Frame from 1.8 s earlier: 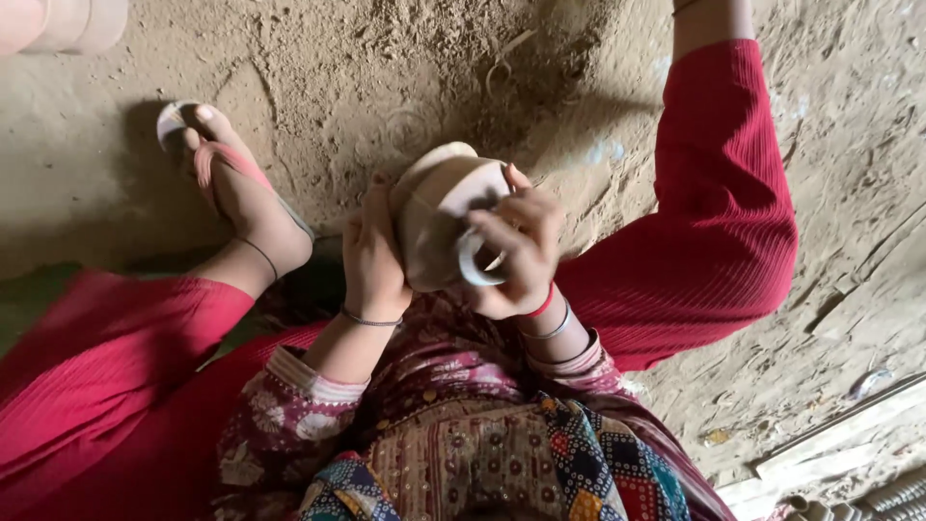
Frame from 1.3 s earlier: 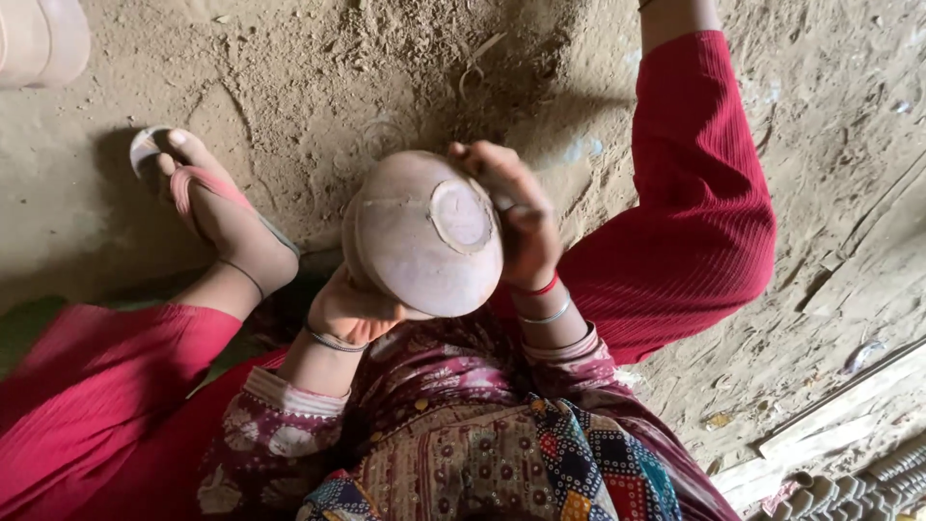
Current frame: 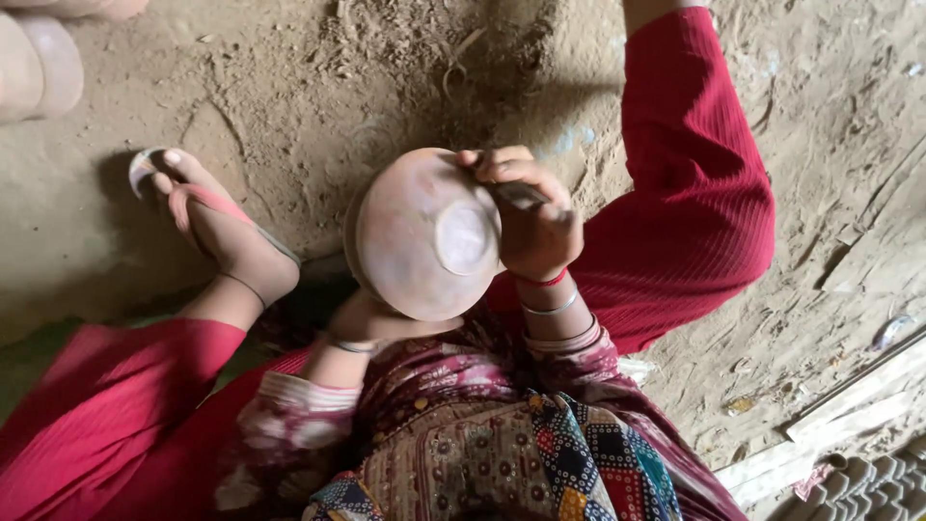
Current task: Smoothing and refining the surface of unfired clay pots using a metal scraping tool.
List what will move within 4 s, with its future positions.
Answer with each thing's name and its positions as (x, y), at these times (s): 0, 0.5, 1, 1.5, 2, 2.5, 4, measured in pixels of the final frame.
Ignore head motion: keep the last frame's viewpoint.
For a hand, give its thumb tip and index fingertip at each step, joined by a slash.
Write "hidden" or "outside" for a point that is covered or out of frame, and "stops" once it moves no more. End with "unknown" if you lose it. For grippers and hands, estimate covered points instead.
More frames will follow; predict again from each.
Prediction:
unfired clay pot: (424, 234) (393, 222) (398, 227) (394, 211) (394, 203) (386, 197) (456, 216)
metal ring scraper: hidden (464, 210) (461, 201) (511, 223) (470, 200) (445, 229) (489, 155)
left hand: (420, 299)/(418, 267) (437, 285)/(425, 226) (455, 269)/(448, 233) (377, 210)/(447, 224) (424, 278)/(425, 212) (412, 261)/(429, 222) (463, 250)/(464, 259)
right hand: (569, 200)/(492, 185) (478, 228)/(439, 178) (469, 226)/(443, 167) (545, 233)/(490, 207) (482, 217)/(464, 151) (443, 268)/(445, 209) (513, 157)/(483, 104)

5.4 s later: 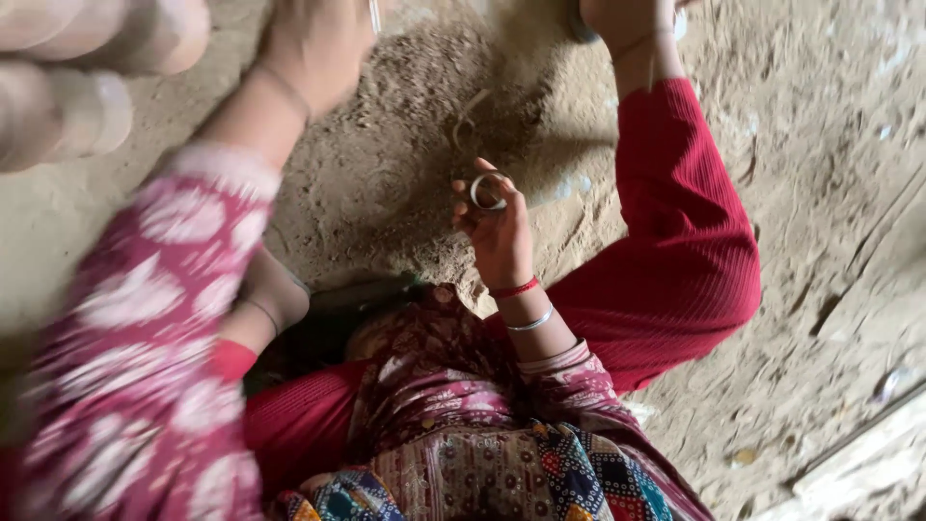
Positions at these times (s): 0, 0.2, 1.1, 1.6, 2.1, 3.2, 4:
unfired clay pot: hidden hidden hidden hidden hidden (354, 223) (355, 198)
left hand: (402, 58)/(410, 20) (261, 192)/(274, 158) (204, 404)/(176, 398) outside outside (359, 212)/(370, 228) (403, 228)/(384, 196)
right hand: (508, 183)/(480, 162) (490, 189)/(465, 176) (405, 226)/(394, 236) (411, 238)/(402, 239) (432, 231)/(425, 222) (407, 206)/(391, 190) (412, 185)/(407, 156)

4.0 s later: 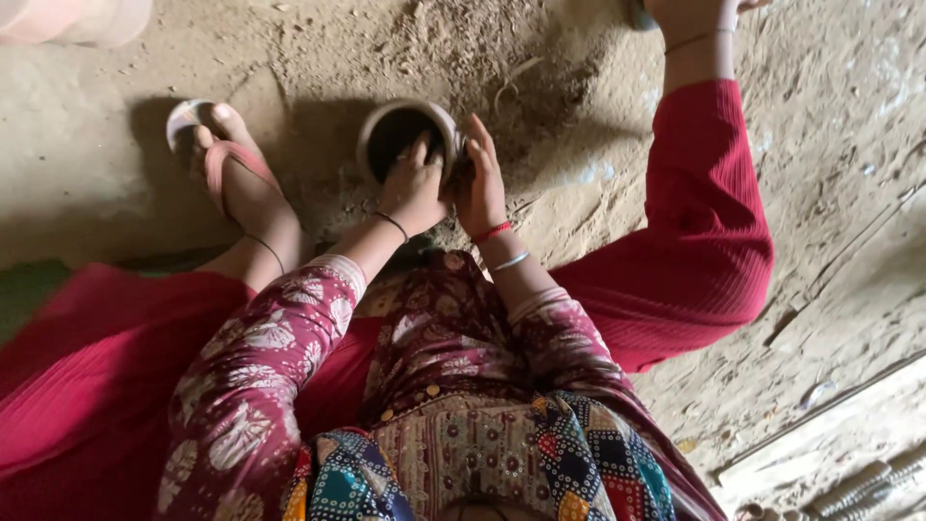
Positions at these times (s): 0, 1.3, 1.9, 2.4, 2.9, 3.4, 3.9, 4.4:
unfired clay pot: (408, 145) (418, 150) (435, 178) (417, 156) (424, 152) (425, 154) (433, 176) (409, 157)
left hand: (452, 187)/(437, 149) (454, 179)/(448, 133) (433, 202)/(437, 178) (442, 197)/(456, 153) (451, 181)/(453, 140) (439, 189)/(455, 141) (415, 202)/(427, 184) (435, 192)/(443, 153)
right hand: (474, 144)/(470, 114) (466, 155)/(482, 127) (406, 112)/(400, 72) (477, 157)/(483, 133) (464, 197)/(480, 174) (480, 172)/(485, 155) (379, 207)/(365, 197) (467, 164)/(467, 145)

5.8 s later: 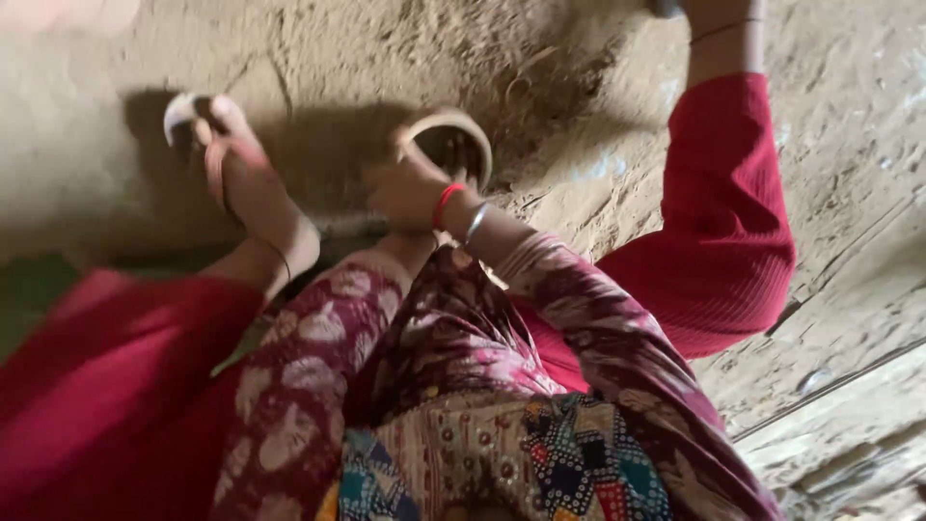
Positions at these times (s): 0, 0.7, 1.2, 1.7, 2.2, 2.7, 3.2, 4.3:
unfired clay pot: (443, 155) (441, 150) (448, 140) (635, 259) (649, 280) (562, 238) (542, 249) (527, 249)
metal ring scraper: hidden hidden (513, 174) (584, 209) (733, 283) (630, 184) (615, 175) (621, 190)
left hand: (480, 173)/(479, 144) (459, 199)/(462, 195) (464, 188)/(454, 196) (628, 329)/(614, 311) (607, 267)/(579, 269) unknown
right hand: (393, 182)/(391, 181) (455, 109)/(453, 99) (515, 184)/(510, 171) (647, 216)/(627, 161) (762, 317)/(765, 232) (659, 193)/(625, 142) (638, 190)/(602, 142) (638, 207)/(598, 169)

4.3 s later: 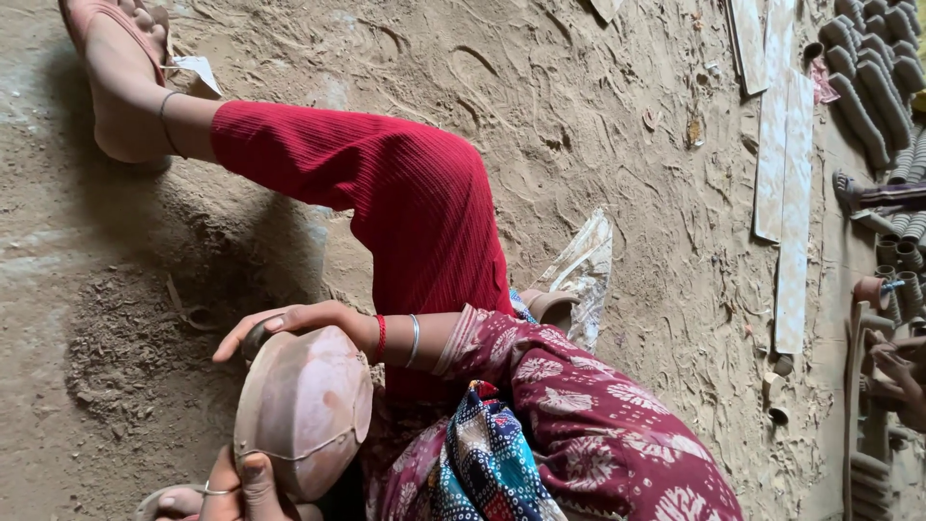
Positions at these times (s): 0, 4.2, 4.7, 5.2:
unfired clay pot: (304, 411) (267, 452) (277, 384) (299, 355)
metal ring scraper: (256, 339) (286, 418) (260, 309) (359, 335)
left hand: (245, 455)/(268, 436) (266, 495)/(211, 491) (226, 423)/(240, 416) (286, 384)/(313, 359)
right hand: (271, 327)/(232, 362) (314, 433)/(251, 422) (269, 304)/(234, 307) (359, 375)/(323, 295)

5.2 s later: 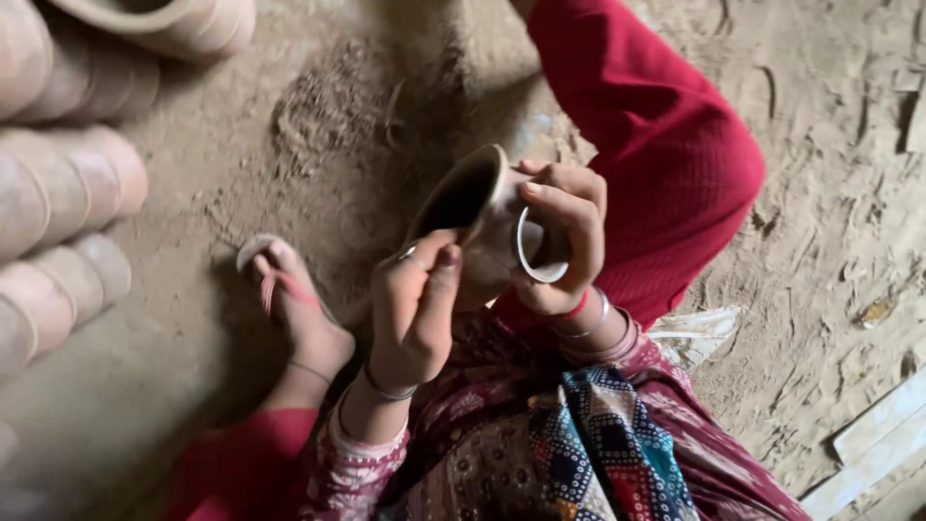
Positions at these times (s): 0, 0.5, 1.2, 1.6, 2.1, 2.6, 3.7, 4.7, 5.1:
unfired clay pot: (470, 224) (423, 218) (397, 236) (385, 260) (373, 266) (407, 251) (375, 260) (377, 314) (354, 303)
metal ring scraper: (543, 245) (460, 257) (432, 280) (437, 291) (407, 298) (449, 183) (441, 303) (411, 251) (389, 262)
left hand: (446, 242)/(467, 236) (413, 258)/(430, 236) (351, 250)/(373, 263) (325, 264)/(354, 290) (326, 269)/(351, 286) (402, 276)/(400, 293) (312, 268)/(344, 286) (394, 381)/(391, 302) (437, 317)/(411, 284)
right hand: (516, 279)/(533, 187) (422, 293)/(445, 207) (407, 321)/(413, 238) (416, 310)/(418, 251) (391, 323)/(376, 268) (468, 192)/(443, 155) (424, 335)/(426, 265) (417, 260)/(381, 232) (410, 284)/(368, 238)

